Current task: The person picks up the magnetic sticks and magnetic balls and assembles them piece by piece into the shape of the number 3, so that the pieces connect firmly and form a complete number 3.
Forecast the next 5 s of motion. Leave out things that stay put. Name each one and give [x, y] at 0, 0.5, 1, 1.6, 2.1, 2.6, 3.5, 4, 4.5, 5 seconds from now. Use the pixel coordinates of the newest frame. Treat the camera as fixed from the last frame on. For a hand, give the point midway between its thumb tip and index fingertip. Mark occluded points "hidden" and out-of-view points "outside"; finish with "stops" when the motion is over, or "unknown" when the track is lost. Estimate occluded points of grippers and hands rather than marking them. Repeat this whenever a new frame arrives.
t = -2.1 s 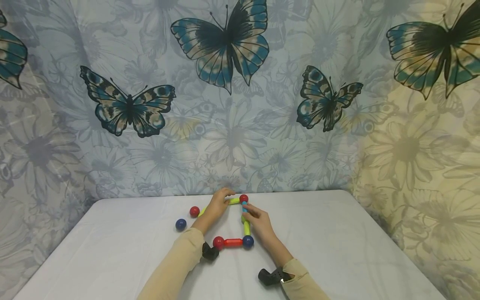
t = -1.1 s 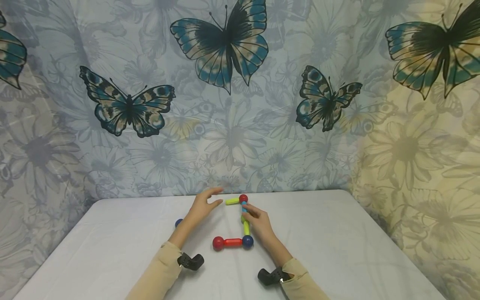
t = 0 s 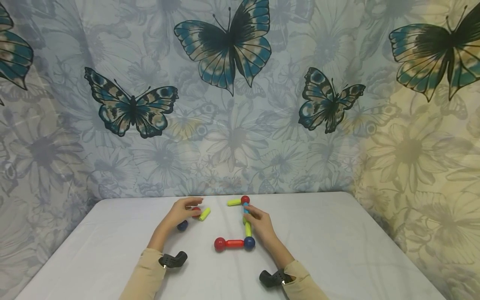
red magnetic ball: [196, 212] [196, 212] [195, 210] [205, 206] [215, 210] [219, 214] stops
left hand: [208, 206] [206, 209] [205, 209] [215, 206] [225, 210] [229, 214] stops
right hand: [251, 211] [251, 211] [252, 211] [251, 211] [251, 211] [251, 211] [255, 207] [257, 203] [256, 201] [254, 199]

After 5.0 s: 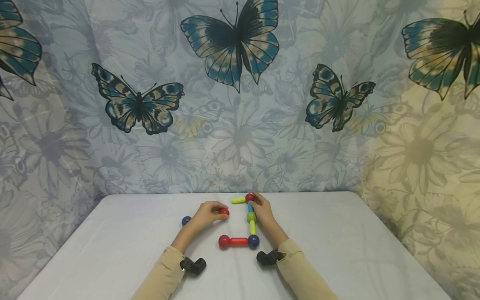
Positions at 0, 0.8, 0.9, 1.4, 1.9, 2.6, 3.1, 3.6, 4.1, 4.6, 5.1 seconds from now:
red magnetic ball: [224, 212] [226, 209] [226, 209] [225, 200] stops
left hand: [234, 213] [235, 211] [235, 209] [234, 201] [235, 200] [236, 198] [236, 197] [230, 196] [221, 204] [219, 209] [218, 210]

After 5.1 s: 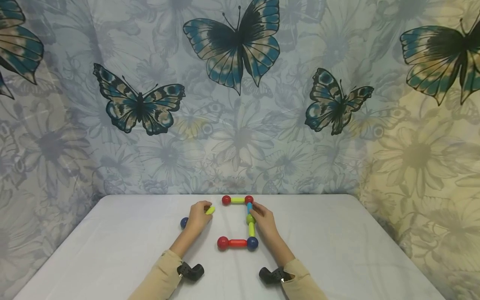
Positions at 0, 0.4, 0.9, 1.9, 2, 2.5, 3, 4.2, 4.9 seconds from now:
lime green magnetic stick: [210, 211] [210, 211] [211, 211] [225, 207] [228, 207] [234, 210] [237, 215] [239, 218] [239, 219]
left hand: [217, 211] [217, 212] [218, 211] [232, 209] [235, 208] [243, 210] [245, 215] [246, 219] [241, 210]

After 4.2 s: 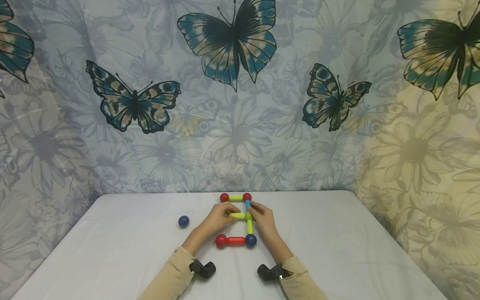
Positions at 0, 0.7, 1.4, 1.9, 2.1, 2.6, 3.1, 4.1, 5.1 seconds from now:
blue magnetic ball: [184, 221] [184, 221] [184, 221] [184, 221] [183, 220] [185, 218] [190, 214] [209, 208] hidden
left hand: [244, 216] [239, 208] [214, 211] [198, 216] [196, 217] [195, 219] [200, 215] [219, 208] unknown

